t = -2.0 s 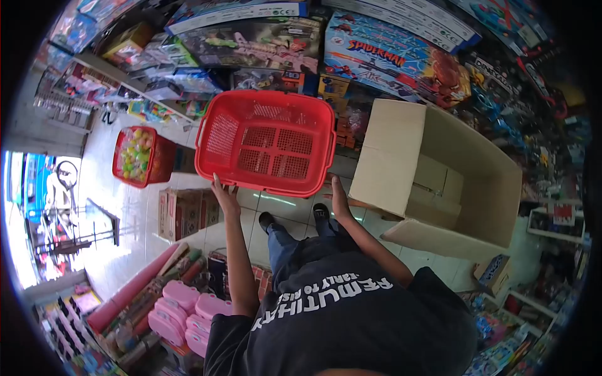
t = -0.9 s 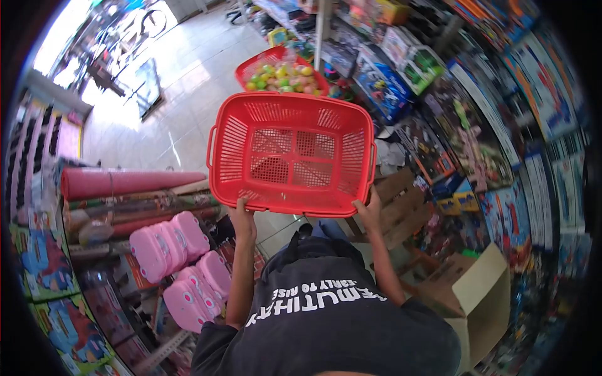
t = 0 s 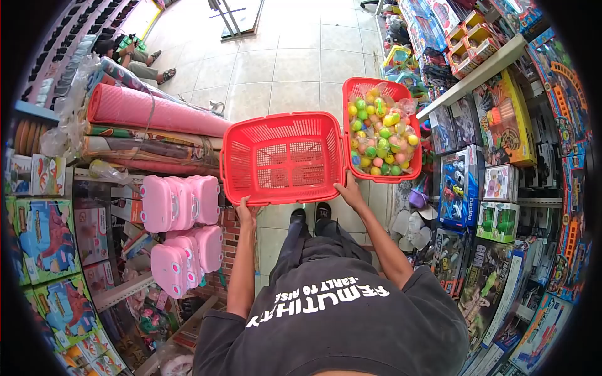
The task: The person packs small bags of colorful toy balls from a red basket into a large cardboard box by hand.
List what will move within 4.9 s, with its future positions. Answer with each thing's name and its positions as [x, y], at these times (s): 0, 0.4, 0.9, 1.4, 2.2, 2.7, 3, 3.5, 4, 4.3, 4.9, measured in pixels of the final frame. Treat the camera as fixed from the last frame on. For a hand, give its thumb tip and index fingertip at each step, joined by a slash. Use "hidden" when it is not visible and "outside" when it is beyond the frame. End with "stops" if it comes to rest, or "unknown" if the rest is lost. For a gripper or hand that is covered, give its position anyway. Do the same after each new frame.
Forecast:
red basket of bagged toy balls: [381, 131] [381, 131] [381, 131] [381, 131] [376, 135] [404, 156] [407, 201] [407, 276] [398, 316] [396, 318] [400, 325]
left hand: [247, 196]/[249, 194] [252, 190]/[252, 191] [282, 202]/[285, 207] [349, 141]/[345, 130] [350, 125]/[340, 121] [380, 126]/[376, 122] [400, 157]/[402, 151] [428, 238]/[428, 232] [421, 294]/[421, 287] [415, 300]/[416, 295] [416, 301]/[418, 294]
right hand: [335, 183]/[342, 169] [332, 182]/[337, 179] [357, 201]/[356, 201] [419, 160]/[420, 160] [410, 132]/[411, 134] [442, 178]/[445, 169] [434, 239]/[439, 231] [404, 319]/[412, 316] [392, 346]/[397, 343] [394, 346]/[400, 342] [403, 356]/[405, 360]

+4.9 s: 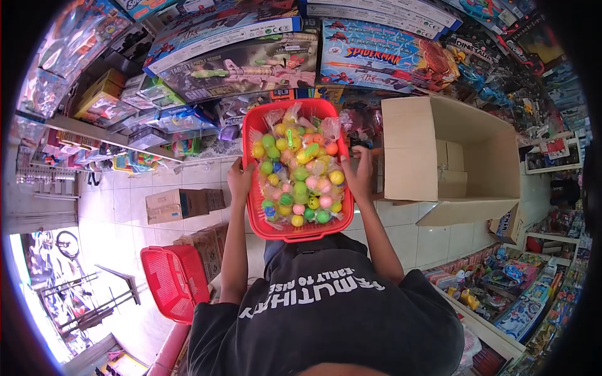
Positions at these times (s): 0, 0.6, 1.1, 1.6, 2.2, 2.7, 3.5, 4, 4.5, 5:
small bag of yellow balls: hidden hidden hidden [335, 179] [327, 206] [402, 227] [485, 224] [469, 162] [398, 182] [391, 190]
small bag of pink balls: hidden hidden hidden [267, 176] [297, 186] [383, 206] [484, 214] [470, 154] [438, 136] [442, 135]
left hand: [249, 166]/[246, 163] [284, 182]/[277, 163] [292, 179]/[289, 173] [271, 174]/[272, 167] [302, 180]/[302, 163] [397, 221]/[391, 187] [492, 213]/[486, 196] [475, 154]/[469, 145] [445, 133]/[439, 130] [444, 140]/[443, 138]
right hand: [344, 157]/[354, 150] [313, 178]/[314, 167] [327, 163]/[327, 154] [332, 187]/[334, 167] [327, 218]/[347, 187] [404, 236]/[411, 218] [489, 233]/[491, 222] [476, 164]/[475, 157] [403, 178]/[399, 176] [394, 184]/[388, 184]

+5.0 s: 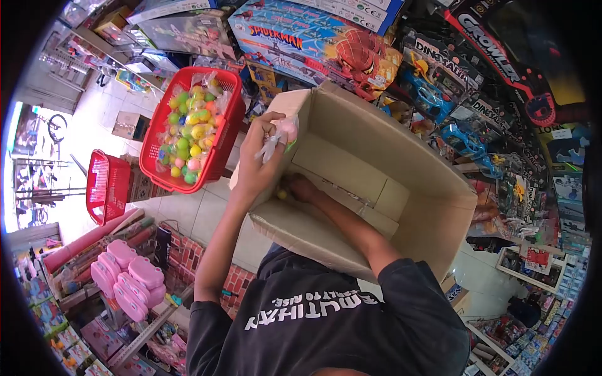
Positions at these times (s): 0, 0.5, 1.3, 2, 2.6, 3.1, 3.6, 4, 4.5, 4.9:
small bag of pink balls: [284, 133] [289, 137] [321, 155] [294, 192] [294, 190] [291, 212] hidden hidden hidden hidden
left hand: [282, 139]/[274, 135] [290, 141]/[285, 135] [309, 146]/[324, 123] unknown
right hand: [288, 188]/[281, 184] [304, 163]/[300, 155] [328, 158]/[328, 147] [291, 189]/[294, 188] [292, 190]/[290, 186] [314, 217]/[313, 197] [283, 266]/[282, 264] [302, 267]/[304, 267] [225, 221]/[227, 220] [190, 159]/[193, 150]

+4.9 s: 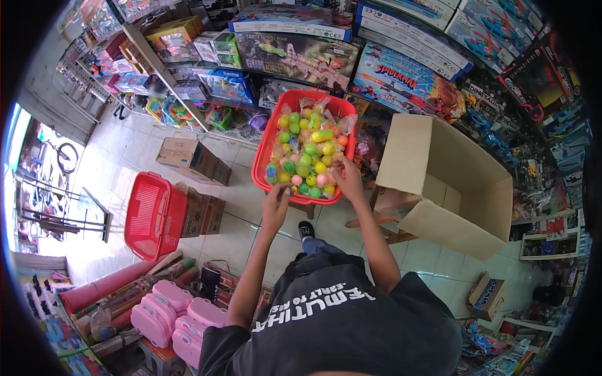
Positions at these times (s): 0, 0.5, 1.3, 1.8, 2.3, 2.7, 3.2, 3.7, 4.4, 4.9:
bag of yellow balls with green clip: hidden hidden hidden [325, 155] [318, 161] [316, 188] [366, 237] [452, 253] [463, 178] [410, 203]
small bag of yellow-green balls: hidden hidden hidden [292, 158] [294, 166] [299, 192] [345, 236] [420, 238] [442, 162] [439, 152]
left hand: [288, 190]/[290, 187] [313, 157]/[314, 152] [324, 158]/[323, 137] [292, 155]/[290, 145] [297, 164]/[292, 151] [308, 196]/[308, 175] [356, 236]/[354, 219] [424, 235]/[425, 226] [445, 161]/[443, 153] [441, 152]/[438, 144]
right hand: [333, 171]/[335, 162] [334, 156]/[335, 145] [324, 146]/[325, 135] [332, 162]/[328, 151] [329, 153]/[329, 148] [323, 196]/[324, 189] [361, 246]/[369, 231] [450, 255]/[455, 243] [463, 181]/[460, 173] [411, 204]/[408, 197]

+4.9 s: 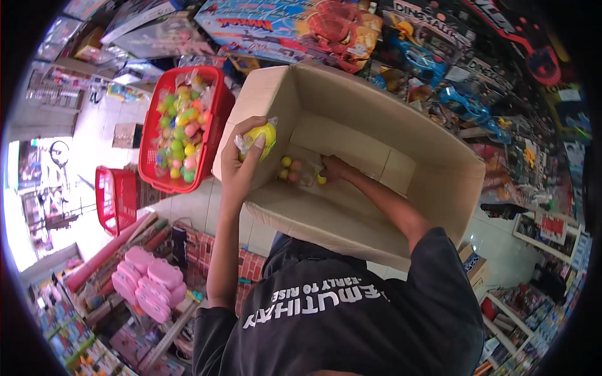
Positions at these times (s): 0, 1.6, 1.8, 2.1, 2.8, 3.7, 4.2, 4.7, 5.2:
bag of yellow balls with green clip: [321, 175] [303, 178] [304, 178] [301, 179] [300, 179] [304, 182] stops
small bag of yellow-green balls: [259, 139] hidden [262, 142] [261, 142] [262, 139] [338, 153] [334, 178] [314, 182] [312, 184]
right hand: [321, 176]/[323, 165] [291, 187]/[290, 178] [302, 182]/[297, 170] [291, 171]/[287, 163] [293, 174]/[288, 170] [343, 145]/[331, 143] [333, 178]/[334, 179] [312, 185]/[320, 174] [314, 183]/[314, 184]

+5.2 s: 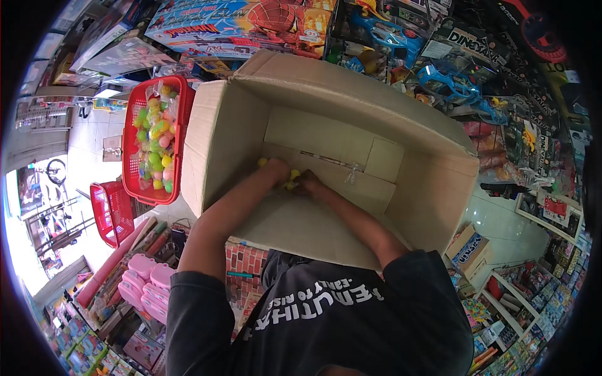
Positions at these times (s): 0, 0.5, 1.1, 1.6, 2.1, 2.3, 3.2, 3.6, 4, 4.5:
small bag of yellow-green balls: [293, 180] [294, 182] [261, 246] hidden hidden hidden hidden hidden hidden hidden
small bag of green balls: hidden hidden hidden hidden hidden hidden hidden [147, 172] [146, 176] [130, 178]
small bag of green balls: hidden hidden hidden hidden hidden hidden hidden [150, 170] [153, 174] [131, 174]
left hand: [276, 186]/[278, 181] [267, 183]/[284, 173] [237, 264]/[238, 251] [249, 249]/[251, 246] [226, 249]/[230, 246] [198, 236]/[202, 231] [146, 174]/[144, 162] [149, 178]/[149, 166] [147, 184]/[144, 169] [132, 185]/[132, 165]
right hand: [294, 179]/[295, 179] [298, 180]/[307, 177] [280, 272]/[276, 254] [260, 238]/[261, 233] [257, 213]/[260, 212] [203, 218]/[208, 217] [145, 176]/[146, 163] [148, 167]/[151, 161] [154, 176]/[152, 167] [129, 182]/[130, 175]

